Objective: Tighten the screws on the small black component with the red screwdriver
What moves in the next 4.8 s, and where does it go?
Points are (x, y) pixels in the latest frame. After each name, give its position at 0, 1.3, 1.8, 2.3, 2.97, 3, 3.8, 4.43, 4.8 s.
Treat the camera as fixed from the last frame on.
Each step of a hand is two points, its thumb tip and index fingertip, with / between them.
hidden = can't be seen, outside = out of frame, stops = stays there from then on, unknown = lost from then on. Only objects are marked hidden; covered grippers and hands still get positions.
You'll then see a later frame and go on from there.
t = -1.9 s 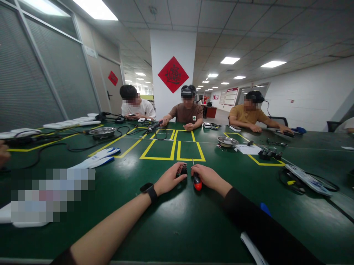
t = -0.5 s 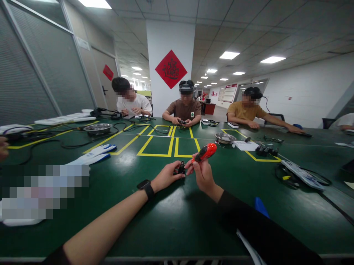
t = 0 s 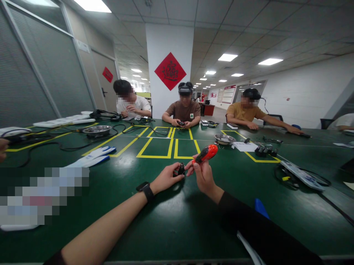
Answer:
right hand: (195, 164)/(194, 159) (190, 162)/(195, 156) (191, 160)/(194, 154) (190, 162)/(193, 156) (190, 163)/(195, 155) (191, 162)/(194, 155) (190, 161)/(196, 160) (191, 159)/(193, 156) (192, 160)/(192, 151)

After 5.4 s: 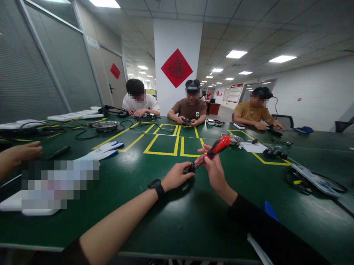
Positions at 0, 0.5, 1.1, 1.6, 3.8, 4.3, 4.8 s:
red and black screwdriver: (213, 151) (212, 153) (213, 151) (218, 150) (202, 159) (201, 158) (206, 159)
right hand: (207, 157)/(207, 150) (206, 158)/(206, 150) (206, 157)/(203, 151) (213, 153)/(208, 152) (202, 158)/(197, 165) (202, 158)/(197, 166) unknown

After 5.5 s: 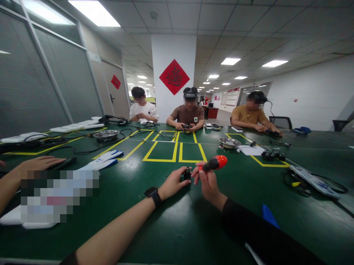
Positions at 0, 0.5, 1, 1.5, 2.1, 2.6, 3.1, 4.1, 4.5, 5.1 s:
red and black screwdriver: (209, 166) (208, 163) (209, 162) (204, 154) (202, 153) (209, 159) (212, 158) (206, 159) stops
right hand: (201, 171)/(197, 167) (201, 170)/(197, 166) (201, 169)/(197, 165) (197, 162)/(198, 154) (199, 162)/(198, 156) (200, 161)/(201, 155) (203, 159)/(205, 158) (197, 165)/(197, 159) (199, 164)/(198, 154) (198, 164)/(199, 155)

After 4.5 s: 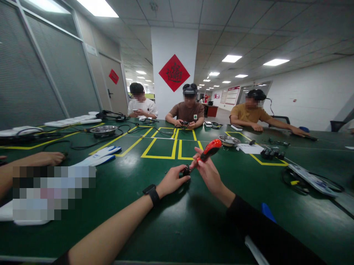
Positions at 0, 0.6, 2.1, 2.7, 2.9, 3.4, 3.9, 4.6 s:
red and black screwdriver: (205, 155) (205, 153) (205, 154) (206, 155) (207, 155) (225, 153) (207, 160) (203, 161)
left hand: (190, 178)/(192, 172) (191, 177)/(192, 172) (190, 177)/(192, 172) (190, 180)/(190, 170) (191, 178)/(190, 172) (179, 166)/(186, 160) (169, 168)/(170, 165) (169, 169)/(166, 166)
right hand: (199, 161)/(198, 151) (198, 161)/(200, 152) (198, 161)/(197, 156) (198, 163)/(197, 158) (198, 163)/(198, 159) (216, 153)/(216, 151) (204, 159)/(206, 158) (205, 158)/(204, 159)

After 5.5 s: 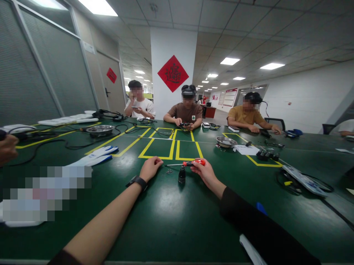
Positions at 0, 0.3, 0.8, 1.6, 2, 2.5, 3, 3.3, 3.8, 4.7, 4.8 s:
red and black screwdriver: (190, 163) (189, 164) (191, 161) (191, 169) (193, 179) (190, 185) stops
small metal screw: (163, 163) (162, 160) (166, 161) (167, 160) (173, 163) (183, 169) (188, 167) (188, 171) hidden hidden hidden
left hand: (162, 162)/(161, 164) (161, 161)/(161, 162) (166, 163)/(167, 157) (167, 160)/(166, 161) (170, 159)/(171, 165) (182, 170)/(183, 174) (179, 165)/(179, 169) (185, 179)/(183, 168) (185, 181)/(185, 168) (186, 182)/(184, 175) (186, 182)/(184, 175)
right hand: (194, 163)/(196, 160) (193, 162)/(195, 161) (198, 160)/(198, 160) (196, 174)/(199, 172) (193, 180)/(198, 180) (186, 172)/(186, 171) (191, 167)/(190, 168) (190, 171)/(190, 171) (187, 175)/(187, 176) stops

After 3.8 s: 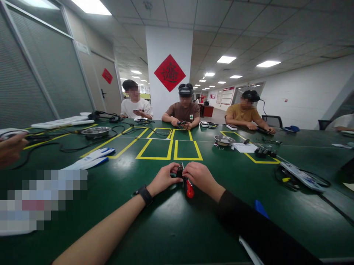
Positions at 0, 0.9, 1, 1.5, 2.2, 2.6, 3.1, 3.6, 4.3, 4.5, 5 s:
left hand: (183, 181)/(183, 168) (184, 182)/(182, 175) stops
right hand: (185, 175)/(185, 176) (184, 176)/(184, 178) (184, 177)/(184, 178) (184, 176)/(183, 178) (183, 177)/(184, 179) (184, 179)/(184, 179) (183, 178)/(184, 179) (187, 175)/(186, 175) (191, 178)/(184, 176) stops

